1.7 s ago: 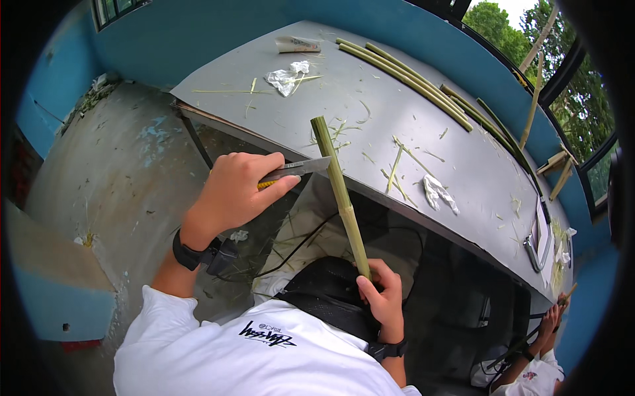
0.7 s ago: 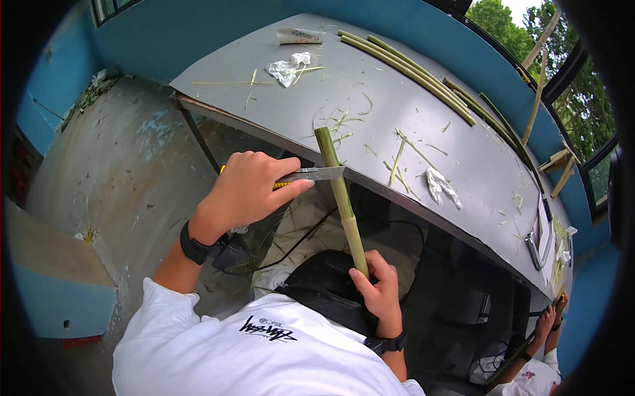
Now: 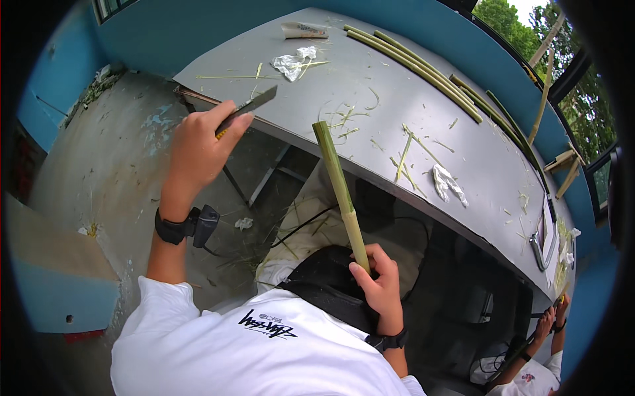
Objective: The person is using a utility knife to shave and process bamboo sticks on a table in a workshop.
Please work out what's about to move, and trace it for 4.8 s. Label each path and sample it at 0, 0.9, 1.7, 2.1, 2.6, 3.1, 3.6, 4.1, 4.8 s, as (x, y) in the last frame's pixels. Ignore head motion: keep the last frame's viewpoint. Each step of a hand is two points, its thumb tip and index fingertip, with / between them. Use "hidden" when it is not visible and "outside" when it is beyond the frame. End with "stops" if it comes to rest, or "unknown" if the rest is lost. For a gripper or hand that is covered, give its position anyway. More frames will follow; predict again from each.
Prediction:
yellow and black utility knife: (232, 118) (292, 181) (297, 190) (297, 192) (298, 191) (300, 192) (300, 191) (221, 105) (300, 198)
partly shaved green bamboo stick: (349, 216) (346, 221) (347, 222) (347, 223) (347, 222) (349, 222) (349, 222) (332, 245) (350, 222)
left hand: (247, 116)/(224, 128) (308, 191)/(285, 182) (311, 197)/(286, 192) (312, 200)/(286, 195) (310, 200)/(288, 195) (314, 201)/(289, 196) (319, 200)/(285, 196) (243, 104)/(219, 125) (316, 208)/(289, 196)
right hand: (350, 265)/(356, 259) (352, 268)/(348, 266) (353, 269)/(349, 267) (352, 269)/(348, 267) (352, 269)/(348, 266) (353, 268)/(349, 266) (352, 268)/(352, 265) (346, 282)/(345, 281) (356, 268)/(349, 269)

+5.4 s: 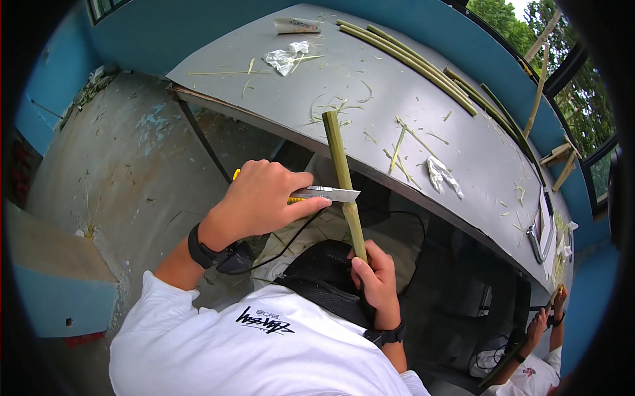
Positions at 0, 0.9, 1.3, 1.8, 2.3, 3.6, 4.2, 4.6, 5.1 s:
yellow and black utility knife: (303, 193) (159, 82) (254, 132) (292, 174) (279, 150) (273, 141) stops
partly shaved green bamboo stick: (351, 211) (321, 239) (356, 219) (355, 219) stops
left hand: (322, 203)/(288, 196) (178, 73)/(167, 97) (274, 134)/(242, 137) (312, 185)/(279, 175) (299, 152)/(268, 151) (292, 144)/(262, 147) (293, 145)/(267, 147) (294, 146)/(272, 148) (297, 146)/(274, 150)
right hand: (351, 258)/(350, 259) (339, 278)/(345, 275) (359, 265)/(355, 266) stops

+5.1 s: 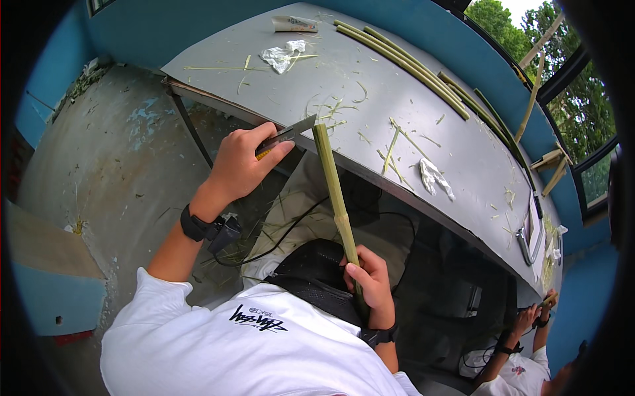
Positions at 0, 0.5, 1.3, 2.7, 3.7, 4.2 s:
yellow and black utility knife: (270, 143) (273, 146) (292, 171) stops
left hand: (291, 145)/(268, 147) (289, 148)/(270, 148) (306, 177)/(286, 170) stops

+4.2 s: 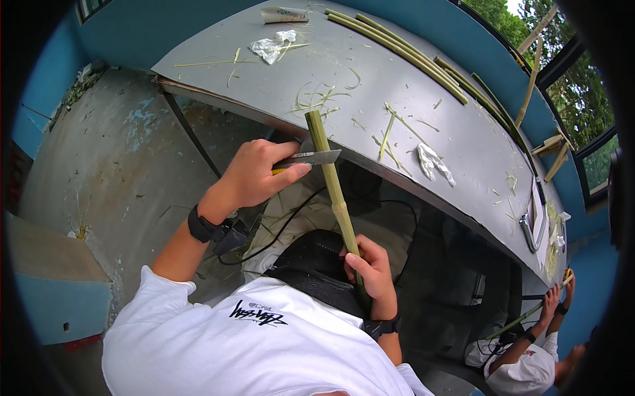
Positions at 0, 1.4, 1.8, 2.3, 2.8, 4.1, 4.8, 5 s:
yellow and black utility knife: (287, 162) (284, 165) (300, 178) (307, 204) (306, 196) (234, 114) (314, 212) (325, 219)
partly shaved green bamboo stick: (340, 208) (343, 209) (343, 208) (344, 208) (344, 208) (333, 181) (382, 163) (381, 164)
left hand: (304, 170)/(280, 165) (304, 170)/(282, 170) (317, 190)/(301, 182) (321, 219)/(313, 202) (320, 214)/(296, 192) (257, 112)/(227, 124) (329, 230)/(302, 209) (341, 240)/(322, 218)
right hand: (345, 256)/(342, 255) (347, 255)/(344, 256) (347, 255)/(344, 255) (347, 255)/(345, 255) (347, 254)/(344, 254) (344, 252)/(344, 254) (370, 249)/(366, 215) (369, 250)/(364, 215)

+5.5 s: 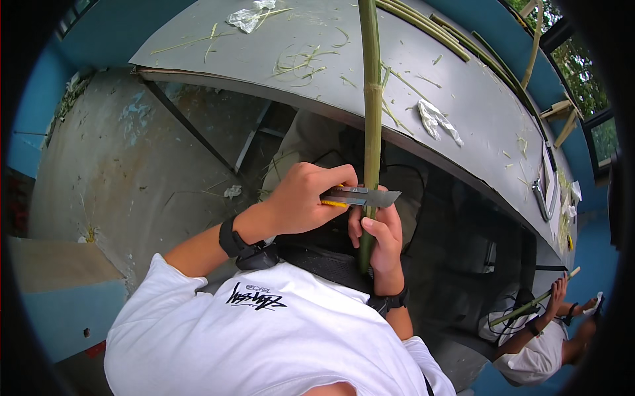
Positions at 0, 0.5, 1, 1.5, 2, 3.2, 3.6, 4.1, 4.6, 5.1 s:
partly shaved green bamboo stick: (373, 127) (375, 127) (373, 126) (373, 127) (370, 130) (362, 132) stops
right hand: (365, 220)/(358, 186) (366, 219)/(358, 187) (365, 220)/(357, 189) (364, 222)/(355, 193) (359, 220)/(350, 197) (353, 220)/(346, 205) (351, 220)/(344, 207) (351, 219)/(345, 204) stops

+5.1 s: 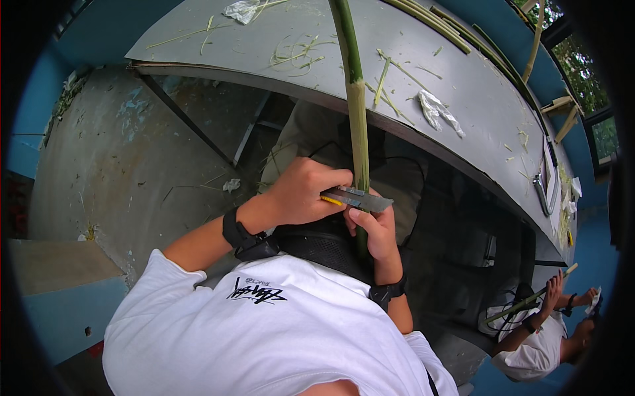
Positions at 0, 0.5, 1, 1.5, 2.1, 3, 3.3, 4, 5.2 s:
yellow and black utility knife: (334, 195) (336, 195) (336, 196) (335, 195) (336, 195) (337, 140) (340, 114) (344, 143) (343, 140)
partly shaved green bamboo stick: (358, 122) (353, 125) (351, 125) (349, 126) (350, 125) (381, 112) (404, 56) (379, 51) (395, 71)
left hand: (347, 204)/(343, 191) (341, 205)/(346, 190) (343, 207)/(347, 193) (344, 204)/(341, 195) (343, 205)/(346, 194) (351, 171)/(333, 156) (354, 131)/(336, 121) (358, 158)/(339, 144) (352, 158)/(331, 140)
right hand: (350, 213)/(341, 192) (347, 212)/(341, 199) (346, 212)/(341, 200) (345, 212)/(342, 204) (346, 211)/(343, 201) (378, 212)/(367, 211) (405, 169)/(382, 162) (381, 157)/(370, 124) (396, 167)/(374, 185)

